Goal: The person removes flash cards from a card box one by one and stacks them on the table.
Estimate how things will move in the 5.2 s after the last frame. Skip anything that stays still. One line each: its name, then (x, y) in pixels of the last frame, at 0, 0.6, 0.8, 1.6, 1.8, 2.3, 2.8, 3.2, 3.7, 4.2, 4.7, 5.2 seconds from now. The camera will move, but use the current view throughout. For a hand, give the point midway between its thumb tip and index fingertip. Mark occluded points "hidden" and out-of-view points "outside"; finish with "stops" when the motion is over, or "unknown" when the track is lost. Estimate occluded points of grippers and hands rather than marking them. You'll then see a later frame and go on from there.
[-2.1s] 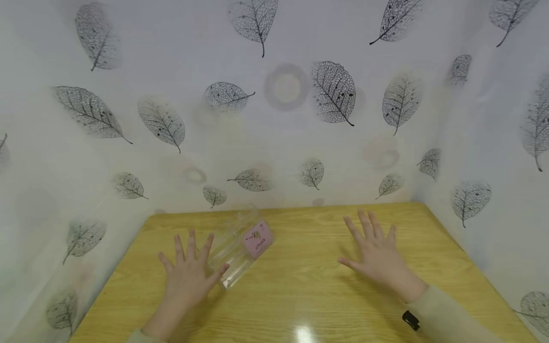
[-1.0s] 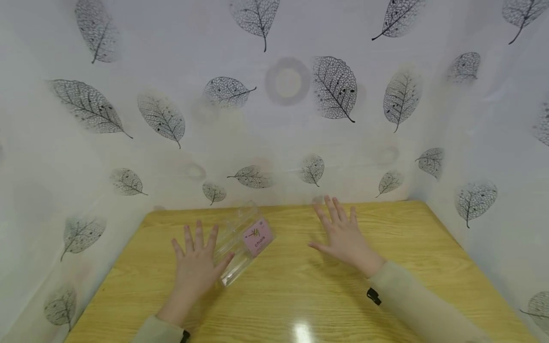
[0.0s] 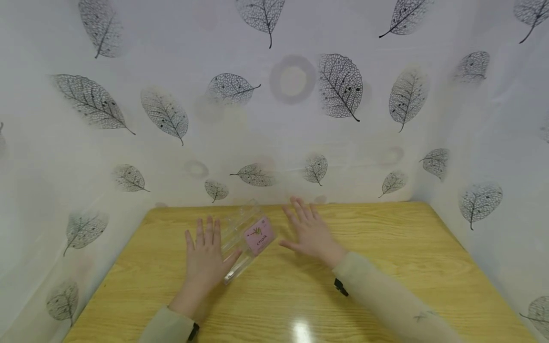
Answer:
clear plastic card box: (242, 240) (242, 240) (244, 241) (256, 244) (258, 245) (264, 245) (272, 245) (277, 245) (283, 246) (288, 246) (291, 246) (292, 249)
pink chalk flash card: (259, 235) (259, 236) (261, 236) (273, 243) (275, 243) (283, 244) (291, 245) (297, 248) (303, 253) (307, 256) (308, 257) (310, 261)
left hand: (228, 236) (229, 237) (230, 238) (245, 242) (247, 242) (253, 242) (261, 238) (268, 235) (275, 236) (282, 236) (289, 233) (290, 239)
right hand: (281, 224) (269, 225) (267, 226) (274, 225) (276, 226) (285, 227) (295, 230) (305, 232) (312, 238) (317, 244) (322, 246) (322, 250)

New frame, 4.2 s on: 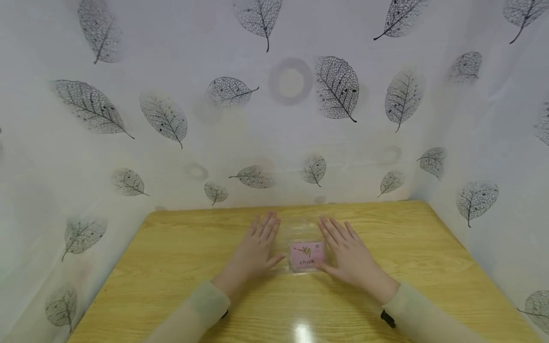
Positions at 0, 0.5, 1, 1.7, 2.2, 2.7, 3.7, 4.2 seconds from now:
right hand: (317, 245) (321, 247) (322, 250) (322, 251) (323, 250) (330, 241) (337, 237) (334, 244)

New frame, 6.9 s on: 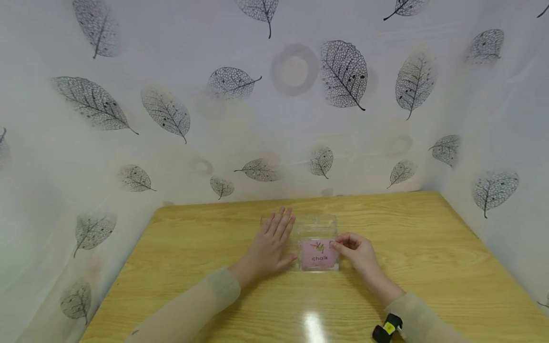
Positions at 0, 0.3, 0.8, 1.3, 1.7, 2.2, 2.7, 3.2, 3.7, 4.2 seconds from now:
pink chalk flash card: (319, 253) (320, 253) (321, 251) (323, 249) (326, 245) (333, 244) (342, 244) (353, 246) (362, 246) (364, 250)
right hand: (333, 244) (334, 242) (334, 241) (337, 237) (340, 233) (346, 231) (355, 231) (365, 232) (375, 233) (377, 237)

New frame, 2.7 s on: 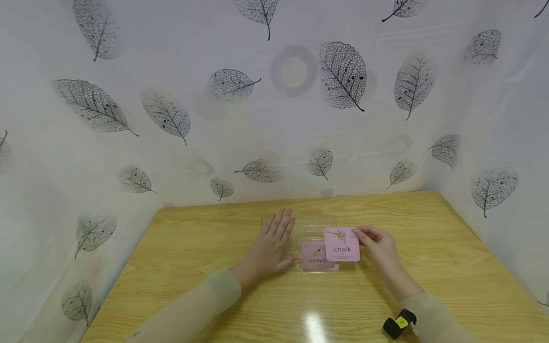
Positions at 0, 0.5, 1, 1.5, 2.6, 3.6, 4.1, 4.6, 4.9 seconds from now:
pink chalk flash card: (342, 244) (354, 249) (364, 249) (365, 252) (366, 257) (363, 266) stops
right hand: (355, 231) (365, 232) (375, 233) (377, 237) (380, 243) (383, 242) (381, 240) (378, 239) (375, 238)

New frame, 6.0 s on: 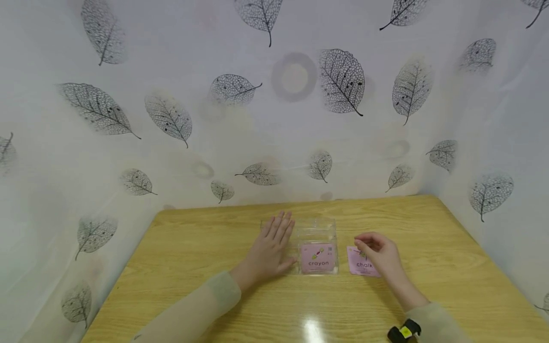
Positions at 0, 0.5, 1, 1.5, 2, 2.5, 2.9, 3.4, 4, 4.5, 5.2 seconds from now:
right hand: (356, 241) (349, 243) (343, 246) (339, 248) (334, 248) (333, 250) (333, 250) (334, 250) (334, 249) (335, 247) (336, 244)

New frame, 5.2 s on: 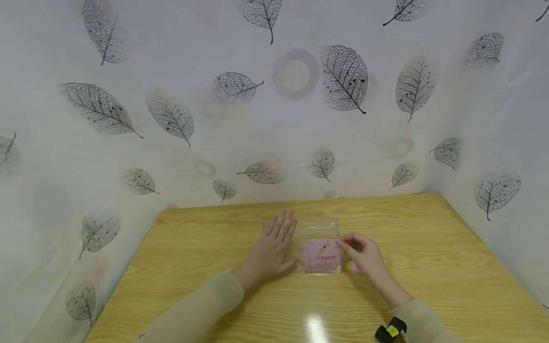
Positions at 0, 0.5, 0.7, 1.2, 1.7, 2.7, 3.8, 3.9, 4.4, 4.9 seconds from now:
pink crayon flash card: (324, 253) (326, 250) (327, 248) (331, 246) (335, 247) (345, 248) (357, 250) (358, 250) (362, 253) (367, 256)
right hand: (339, 244) (342, 241) (344, 241) (348, 239) (351, 238) (360, 239) (373, 240) (374, 241) (378, 243) (382, 246)

